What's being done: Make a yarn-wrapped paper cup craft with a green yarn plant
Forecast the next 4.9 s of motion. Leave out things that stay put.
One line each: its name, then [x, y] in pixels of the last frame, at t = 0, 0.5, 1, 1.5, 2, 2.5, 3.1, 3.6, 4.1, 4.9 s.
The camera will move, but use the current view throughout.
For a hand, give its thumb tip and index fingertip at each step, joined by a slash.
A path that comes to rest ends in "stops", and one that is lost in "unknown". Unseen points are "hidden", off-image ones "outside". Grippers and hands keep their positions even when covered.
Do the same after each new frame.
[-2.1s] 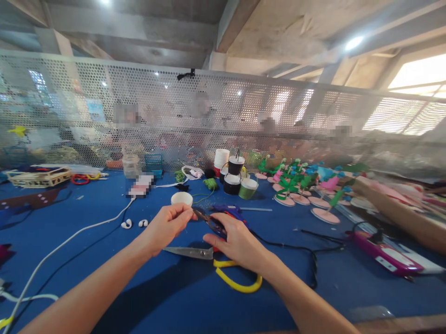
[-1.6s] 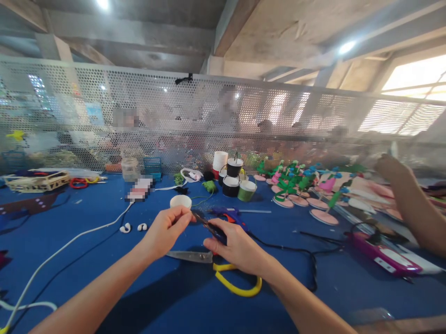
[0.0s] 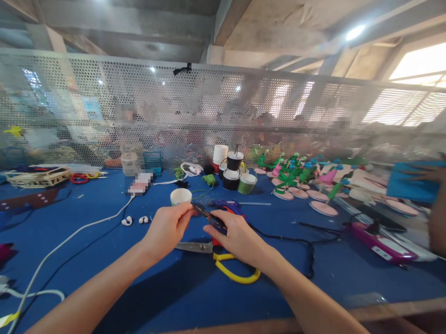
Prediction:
small dark pliers: [211, 219] [212, 223] [210, 218] [210, 218] [210, 218] [212, 220] [209, 218] [211, 218] [209, 218] [224, 186]
left hand: [193, 212]/[194, 223] [194, 218]/[196, 228] [190, 211]/[194, 222] [193, 211]/[196, 222] [191, 210]/[194, 221] [198, 213]/[199, 222] [193, 209]/[199, 215] [195, 207]/[197, 213] [192, 208]/[192, 220] [173, 192]/[177, 196]
right hand: [205, 227]/[204, 218] [204, 230]/[203, 220] [204, 224]/[205, 216] [204, 228]/[203, 214] [204, 225]/[206, 214] [205, 227]/[204, 214] [202, 226]/[204, 213] [203, 226]/[201, 213] [201, 228]/[203, 213] [214, 192]/[218, 187]

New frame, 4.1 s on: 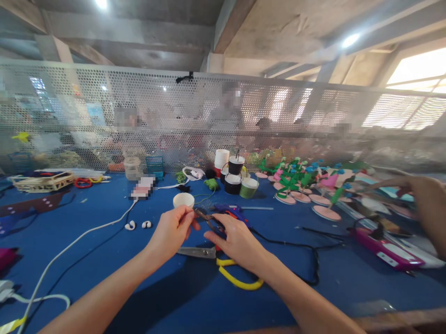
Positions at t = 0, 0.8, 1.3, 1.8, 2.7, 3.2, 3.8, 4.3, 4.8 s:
small dark pliers: [212, 223] [226, 190] hidden hidden [223, 200] hidden hidden hidden hidden
left hand: [196, 212]/[196, 224] [177, 196]/[181, 200] [184, 205]/[186, 208] [185, 207]/[187, 211] [187, 209]/[189, 213] [185, 208]/[187, 213] [184, 208]/[186, 214] [185, 207]/[182, 212] [204, 218]/[201, 223]
right hand: [205, 232]/[207, 218] [217, 196]/[221, 191] [205, 194]/[205, 191] [208, 191]/[208, 188] [239, 221]/[242, 219] [216, 198]/[217, 196] [201, 173]/[202, 171] [198, 189]/[197, 189] [201, 209]/[202, 212]

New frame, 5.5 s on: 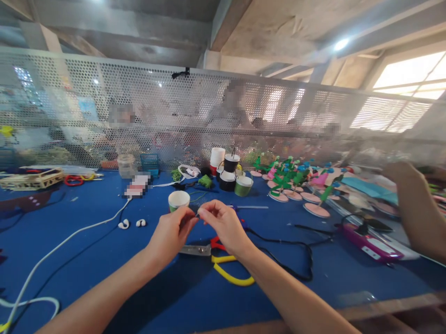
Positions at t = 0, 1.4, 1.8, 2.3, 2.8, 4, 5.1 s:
thin metal wire: [198, 214] [198, 213] [197, 215] [199, 216] [206, 211] stops
left hand: [198, 220]/[196, 221] [198, 216]/[198, 222] [197, 220]/[195, 226] [201, 219]/[200, 224] [202, 225]/[200, 231] [202, 222]/[196, 231] [194, 226]/[193, 232]

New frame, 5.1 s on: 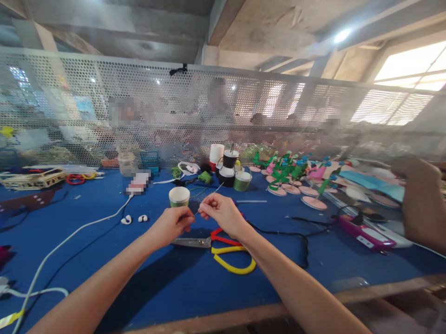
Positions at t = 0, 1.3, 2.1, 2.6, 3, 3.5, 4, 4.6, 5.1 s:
green paper cup with white inside: [179, 198] [179, 198] [179, 198] [179, 198] [182, 199] [165, 181] [160, 187] stops
thin metal wire: [204, 204] [204, 204] [203, 208] [203, 207] [216, 207] [213, 211] [210, 213] [201, 199] [204, 181]
left hand: [194, 219]/[192, 225] [191, 219]/[190, 225] [196, 221]/[191, 227] [195, 224]/[190, 229] [179, 201]/[179, 195] [163, 184]/[162, 185] [145, 184]/[148, 178] [201, 200]/[203, 207] [198, 189]/[196, 184]
right hand: [199, 205]/[204, 206] [210, 191]/[210, 197] [207, 194]/[204, 198] [214, 188]/[210, 191] [229, 178]/[224, 182] [222, 182]/[217, 187] [215, 189]/[210, 193] [206, 195]/[203, 201] [212, 181]/[212, 181]

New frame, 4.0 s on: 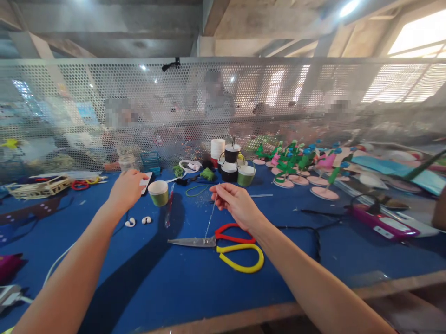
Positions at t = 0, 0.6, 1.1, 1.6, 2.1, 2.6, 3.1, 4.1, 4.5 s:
thin metal wire: [212, 212] [203, 198] [206, 178] hidden hidden hidden [195, 197] [193, 203] [190, 189]
left hand: [145, 186]/[149, 180] [202, 200]/[205, 206] [200, 187]/[198, 182] unknown
right hand: [215, 187]/[211, 192] [207, 193]/[205, 200] [214, 178]/[215, 178] [206, 182]/[206, 179] [198, 185]/[200, 185] [203, 173]/[199, 181] [195, 196]/[194, 196] [193, 202]/[197, 200] [217, 181]/[214, 183]

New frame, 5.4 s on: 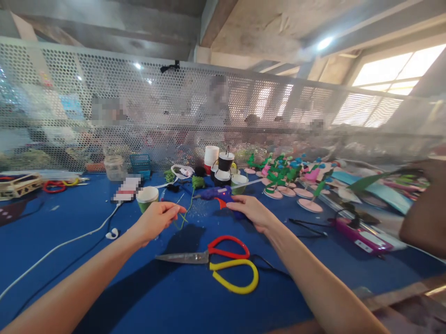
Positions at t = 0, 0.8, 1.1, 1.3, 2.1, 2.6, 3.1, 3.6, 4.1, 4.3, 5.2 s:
thin metal wire: [179, 200] [181, 202] [181, 204] [181, 203] [181, 203] [181, 204] [181, 204] [181, 203] [181, 203] [178, 199] [173, 193]
blue hot glue gun: [219, 195] [219, 206] [220, 210] [220, 211] [218, 211] [217, 213] [215, 214] [215, 214] [215, 214] [223, 202] [227, 210]
right hand: [226, 205]/[225, 203] [211, 215]/[213, 219] [213, 216]/[212, 218] [212, 218]/[212, 219] [212, 219]/[210, 221] [210, 219]/[210, 221] [211, 221]/[210, 222] [210, 220]/[209, 222] [211, 220]/[210, 223] [214, 212]/[216, 217] [224, 206]/[227, 209]

